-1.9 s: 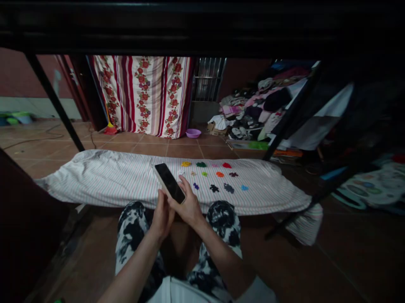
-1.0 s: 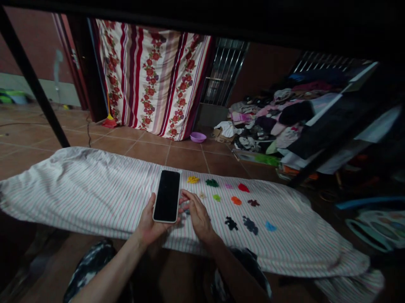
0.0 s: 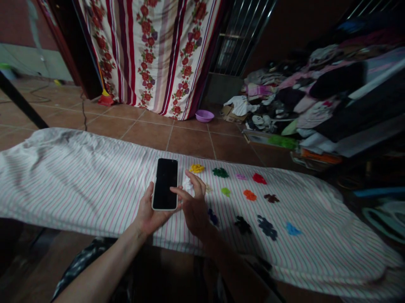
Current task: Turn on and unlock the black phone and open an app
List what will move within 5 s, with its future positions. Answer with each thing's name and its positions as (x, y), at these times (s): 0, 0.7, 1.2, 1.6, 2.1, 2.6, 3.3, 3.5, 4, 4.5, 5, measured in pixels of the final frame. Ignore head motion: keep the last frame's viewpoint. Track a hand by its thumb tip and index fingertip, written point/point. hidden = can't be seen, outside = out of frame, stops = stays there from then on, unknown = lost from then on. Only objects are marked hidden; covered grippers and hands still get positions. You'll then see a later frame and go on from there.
black smartphone in a light case: (165, 184) (165, 184) (163, 181) (168, 179) (172, 179) (172, 180) (174, 181) stops
left hand: (157, 182)/(174, 183) (156, 182)/(170, 182) (154, 179)/(174, 179) (157, 178)/(179, 178) (162, 177)/(183, 179) (162, 177)/(181, 179) (164, 179)/(184, 180) (166, 179)/(185, 179) (166, 179)/(187, 180) (165, 177)/(184, 177) (166, 178)/(183, 180)
right hand: (185, 202)/(171, 188) (187, 196)/(172, 189) (191, 189)/(177, 179) (192, 186)/(180, 176) (197, 184)/(183, 176) (194, 184)/(182, 176) (205, 177)/(206, 180) (206, 179)/(200, 183) (210, 188)/(192, 182) (207, 192)/(188, 187) (207, 193)/(189, 188)

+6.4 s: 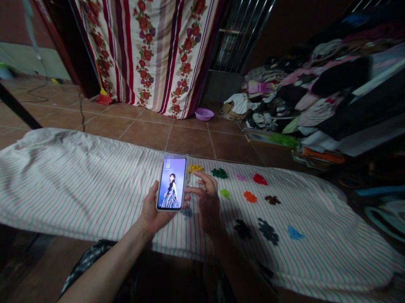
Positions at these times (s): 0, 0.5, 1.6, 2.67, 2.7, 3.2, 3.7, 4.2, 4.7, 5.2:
left hand: (160, 180)/(179, 181) (159, 181)/(179, 180) (159, 181)/(179, 179) (159, 180)/(178, 179) (159, 180)/(178, 178) (163, 183)/(185, 185) (164, 184)/(187, 186) (161, 181)/(182, 181) (158, 176)/(178, 178) (159, 174)/(179, 176)
right hand: (201, 198)/(184, 192) (201, 199)/(183, 192) (200, 199)/(182, 193) (193, 202)/(177, 194) (192, 203)/(175, 194) (218, 173)/(215, 156) (233, 174)/(240, 157) (230, 174)/(230, 158) (227, 173)/(223, 160) (225, 174)/(220, 162)

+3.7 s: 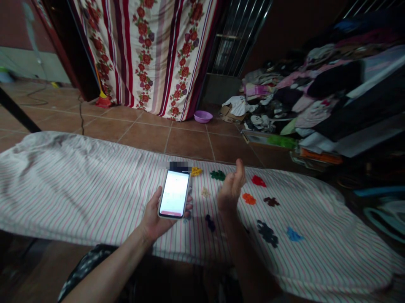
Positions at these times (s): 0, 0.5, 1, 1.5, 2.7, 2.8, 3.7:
black smartphone in a light case: (175, 193) (172, 188) (169, 183) (169, 181) stops
left hand: (163, 186)/(186, 189) (160, 183)/(181, 184) (157, 179)/(177, 180) (158, 177)/(178, 178) (157, 176)/(174, 177) stops
right hand: (231, 176)/(238, 160) (228, 176)/(228, 160) (225, 175)/(222, 162) (224, 176)/(218, 165) (218, 177)/(205, 171) (218, 177)/(204, 171) (219, 177)/(204, 174)

